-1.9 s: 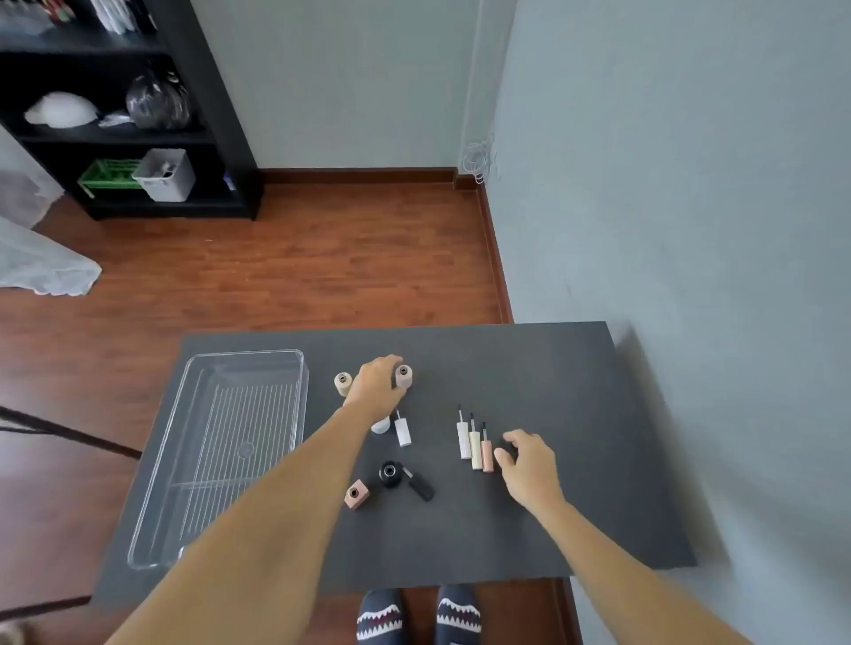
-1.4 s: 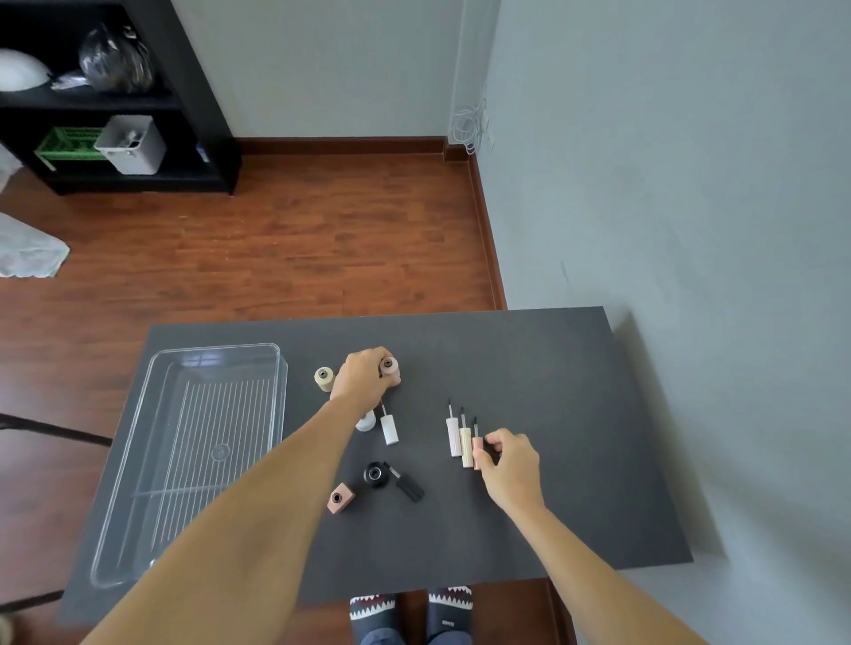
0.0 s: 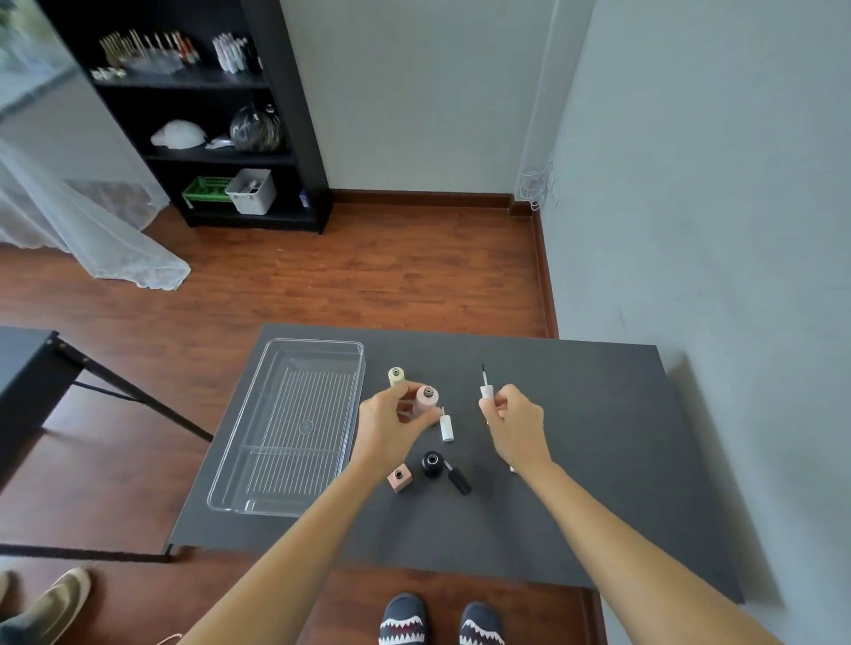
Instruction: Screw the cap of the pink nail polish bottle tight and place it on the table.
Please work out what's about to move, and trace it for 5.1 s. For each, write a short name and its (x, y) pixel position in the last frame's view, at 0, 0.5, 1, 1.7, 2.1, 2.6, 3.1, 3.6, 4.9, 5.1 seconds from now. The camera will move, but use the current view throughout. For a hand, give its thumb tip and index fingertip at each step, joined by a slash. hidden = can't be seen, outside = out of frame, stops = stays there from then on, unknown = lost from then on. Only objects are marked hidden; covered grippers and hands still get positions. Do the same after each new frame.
pale pink round polish bottle: (425, 399) (484, 244) (529, 187) (537, 175) (555, 179) (559, 176) (556, 179) (562, 189) (488, 387) (485, 391)
pale pink brush cap: (487, 392) (601, 182) (634, 13) (571, 94) (588, 107) (592, 93) (593, 90) (595, 99) (496, 370) (492, 373)
left hand: (439, 411)/(434, 399) (512, 252)/(493, 246) (567, 199)/(536, 186) (581, 177)/(548, 177) (595, 188)/(567, 183) (603, 183)/(568, 185) (598, 183)/(570, 183) (587, 196)/(579, 207) (393, 379)/(393, 355) (395, 381)/(398, 364)
right hand: (486, 394)/(495, 415) (606, 148)/(598, 186) outside (553, 62)/(547, 17) (530, 66)/(625, 74) (554, 89)/(596, 69) (576, 95)/(570, 40) (571, 93)/(560, 75) (496, 376)/(494, 366) (494, 379)/(489, 371)

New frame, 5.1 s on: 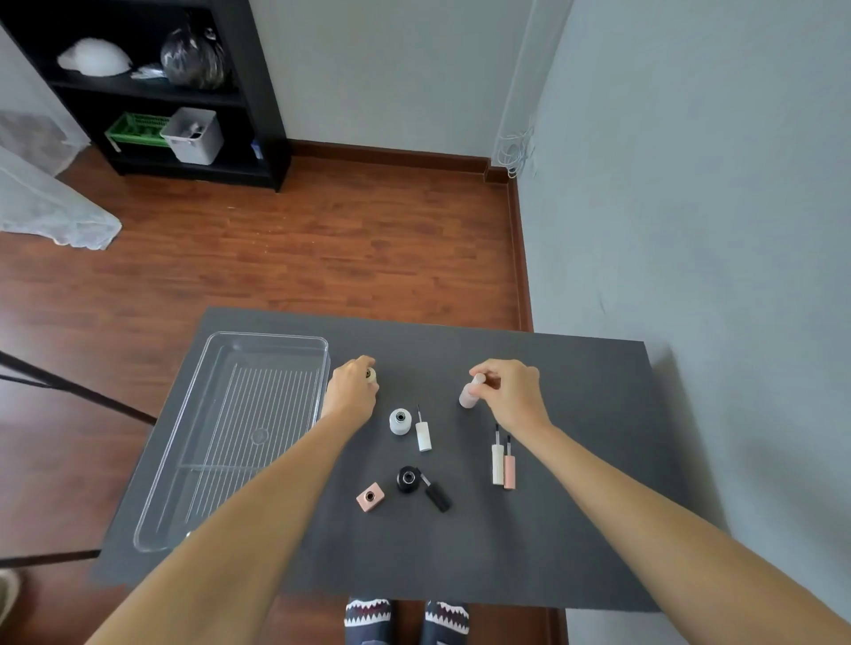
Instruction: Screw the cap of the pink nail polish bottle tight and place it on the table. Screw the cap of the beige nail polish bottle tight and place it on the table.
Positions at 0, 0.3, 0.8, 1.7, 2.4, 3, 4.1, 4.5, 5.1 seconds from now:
beige polish bottle: (371, 378) (371, 377) (369, 375) (413, 325) (589, 163) (590, 155) (604, 195) (607, 203) (610, 205)
beige brush cap: (497, 463) (497, 463) (497, 467) (525, 396) outside outside (735, 67) (739, 76) (738, 85)
left hand: (365, 383)/(368, 362) (365, 388)/(370, 371) (378, 382)/(371, 367) (435, 341)/(418, 325) (629, 187)/(596, 154) (641, 176)/(597, 150) (658, 216)/(613, 190) (659, 227)/(616, 204) (663, 228)/(622, 201)
right hand: (479, 386)/(474, 376) (476, 380)/(470, 372) (496, 443)/(511, 450) (514, 386)/(520, 402) outside (609, 21)/(682, 27) (653, 15)/(727, 62) (673, 60)/(705, 68) (703, 61)/(762, 67)

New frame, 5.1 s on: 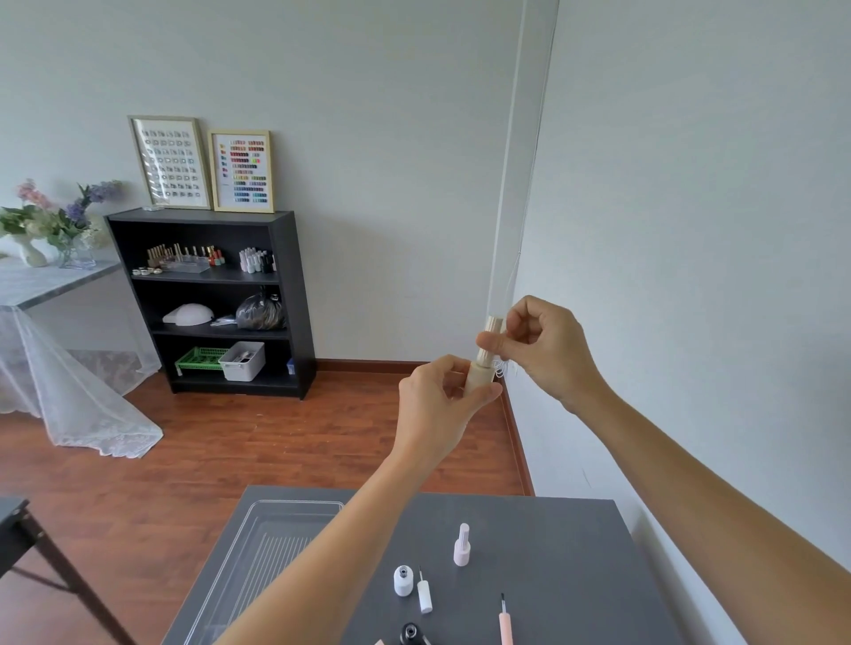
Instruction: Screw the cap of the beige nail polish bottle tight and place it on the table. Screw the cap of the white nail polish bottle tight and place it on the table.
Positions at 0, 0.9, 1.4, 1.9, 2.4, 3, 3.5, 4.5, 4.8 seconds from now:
beige polish bottle: (479, 378) (462, 443) (492, 526) (487, 550) stops
beige brush cap: (489, 340) (471, 413) (501, 502) (493, 532) stops
white polish bottle: (403, 581) (403, 581) (403, 581) (402, 575) (395, 569) (383, 558) (401, 479) (434, 399) (436, 394)
white brush cap: (424, 596) (424, 596) (424, 596) (424, 596) (424, 596) (425, 585) (461, 485) (459, 350) (451, 359)
left hand: (498, 385)/(483, 376) (479, 453)/(465, 438) (404, 565)/(406, 523) (401, 590)/(404, 564) (400, 587)/(398, 571) (393, 573)/(385, 559) (419, 491)/(409, 478) (466, 402)/(448, 390) (468, 396)/(450, 384)
right hand: (476, 336)/(506, 333) (461, 412)/(465, 408) (497, 508)/(497, 502) (492, 540)/(489, 532) (488, 542)/(489, 513) (425, 589)/(438, 602) (455, 482)/(463, 494) (455, 352)/(446, 331) (435, 364)/(448, 360)

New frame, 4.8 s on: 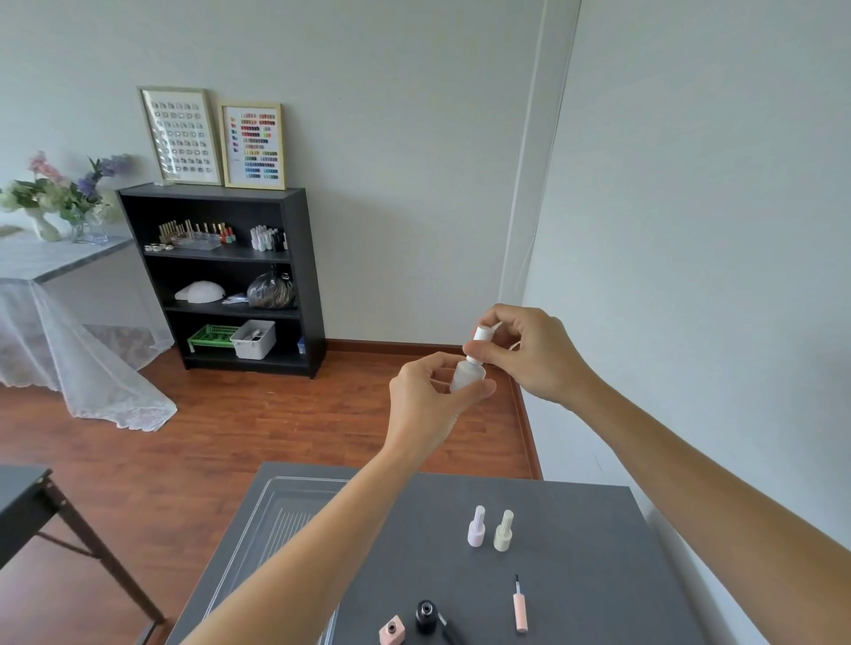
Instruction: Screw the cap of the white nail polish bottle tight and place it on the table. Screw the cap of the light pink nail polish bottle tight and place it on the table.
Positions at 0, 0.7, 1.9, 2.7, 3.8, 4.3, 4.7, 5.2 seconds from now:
white polish bottle: (467, 376) (482, 381) (486, 387) (489, 391) (471, 534) (473, 563) stops
white brush cap: (480, 340) (490, 355) (496, 362) (500, 362) (478, 511) (478, 547) stops
peach-pink square polish bottle: (391, 632) (391, 632) (391, 632) (391, 632) (391, 632) (394, 631) (384, 619) (390, 570)
left hand: (496, 379)/(477, 366) (509, 383)/(490, 370) (512, 391)/(494, 378) (514, 394)/(495, 380) (443, 596)/(423, 531) outside/(397, 621) (395, 630)/(389, 624) (400, 579)/(392, 582)
right hand: (463, 346)/(476, 342) (463, 336)/(505, 342) (472, 347)/(500, 351) (498, 360)/(489, 336) (474, 516)/(475, 510) (487, 556)/(476, 551) (492, 567)/(490, 541) (523, 595)/(537, 614)

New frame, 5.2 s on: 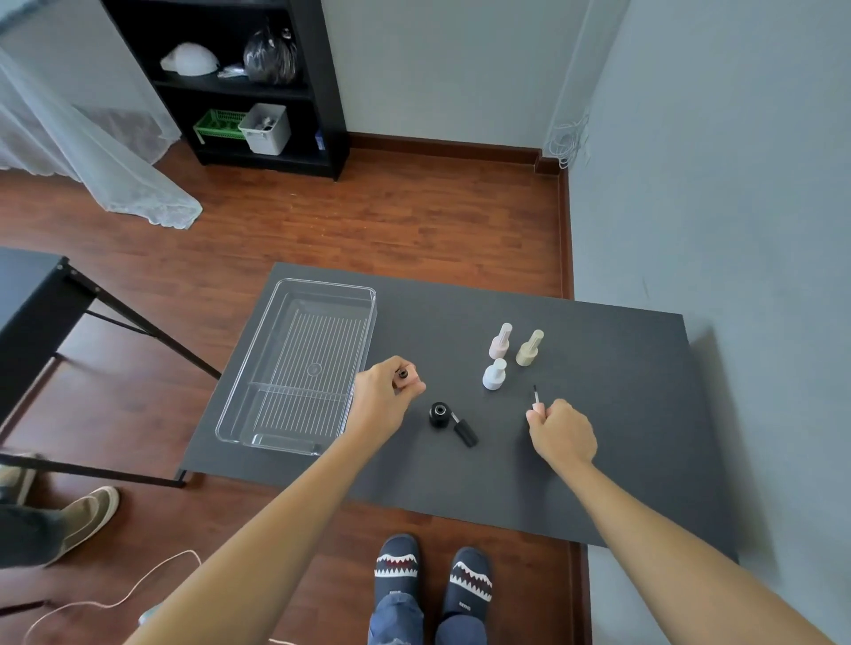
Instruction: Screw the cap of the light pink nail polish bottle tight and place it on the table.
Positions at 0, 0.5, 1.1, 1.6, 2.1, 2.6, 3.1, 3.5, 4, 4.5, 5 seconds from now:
peach-pink square polish bottle: (404, 378) (465, 287) (559, 166) (554, 155) (560, 147) (568, 156) (573, 152) (579, 155) (577, 133) (595, 148) (587, 145)
peach-pink brush cap: (539, 410) (604, 285) (679, 13) (627, 33) (600, 53) (601, 91) (616, 74) (640, 81) (630, 64) (639, 83) (621, 66)
left hand: (415, 386)/(406, 388) (484, 301)/(467, 289) (576, 196)/(562, 182) (580, 180)/(560, 166) (583, 170)/(552, 170) (592, 172)/(578, 172) (595, 173)/(583, 163) (608, 178)/(594, 165) (597, 157)/(593, 145) (625, 166)/(605, 163) (614, 156)/(601, 153)
right hand: (539, 407)/(551, 422) (594, 278)/(598, 301) (641, 31)/(638, 30) (592, 54)/(590, 38) (576, 51)/(564, 15) (569, 69)/(625, 89) (612, 68)/(600, 60) (620, 85)/(617, 67) (623, 35)/(622, 58) (582, 67)/(665, 89) (593, 72)/(613, 40)

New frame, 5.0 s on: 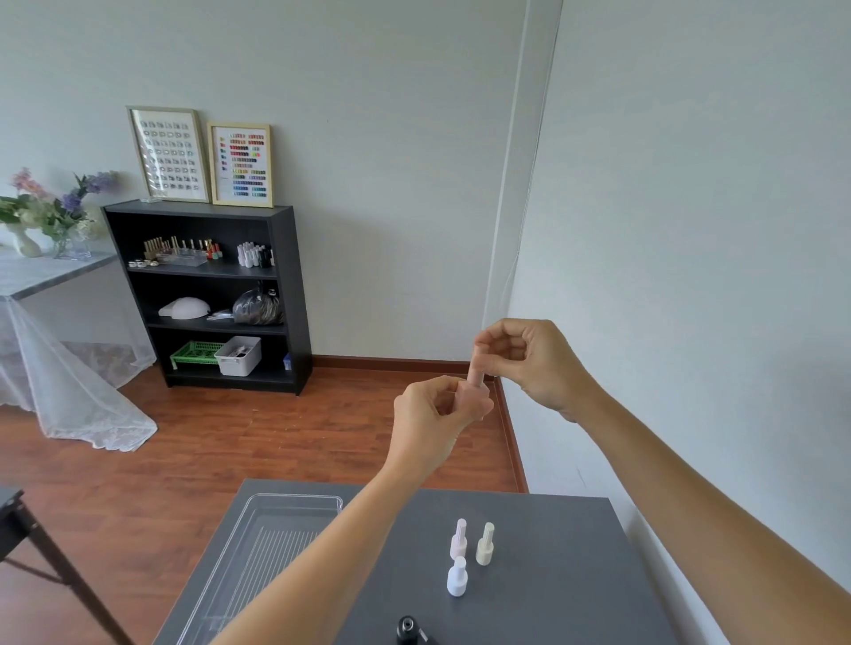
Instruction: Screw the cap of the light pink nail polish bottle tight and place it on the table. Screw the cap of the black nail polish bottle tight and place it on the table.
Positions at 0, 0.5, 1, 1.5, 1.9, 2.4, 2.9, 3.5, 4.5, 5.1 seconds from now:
peach-pink square polish bottle: (472, 396) (473, 394) (478, 393) (477, 398) (477, 407) (464, 490) (489, 567) (488, 577) stops
peach-pink brush cap: (477, 366) (479, 363) (483, 361) (482, 367) (482, 379) (473, 464) (499, 548) (493, 559) stops
black polish bottle: (407, 630) (407, 630) (407, 630) (407, 630) (407, 630) (407, 630) (407, 630) (404, 627) (399, 539) (446, 407)
black brush cap: outside outside outside outside outside outside outside outside (464, 543) (486, 349)
left hand: (490, 398)/(484, 396) (492, 397)/(486, 395) (497, 394)/(490, 394) (495, 400)/(489, 397) (494, 410)/(481, 413) (480, 507)/(471, 488) outside/(403, 595) outside/(409, 615) (412, 557)/(403, 542) (465, 419)/(455, 405)
right hand: (469, 363)/(475, 351) (477, 363)/(474, 346) (482, 361)/(475, 336) (484, 358)/(474, 343) (477, 366)/(477, 359) (470, 465)/(470, 457) (498, 556)/(497, 556) (489, 572)/(496, 545) (461, 550)/(467, 554) (486, 344)/(479, 340)

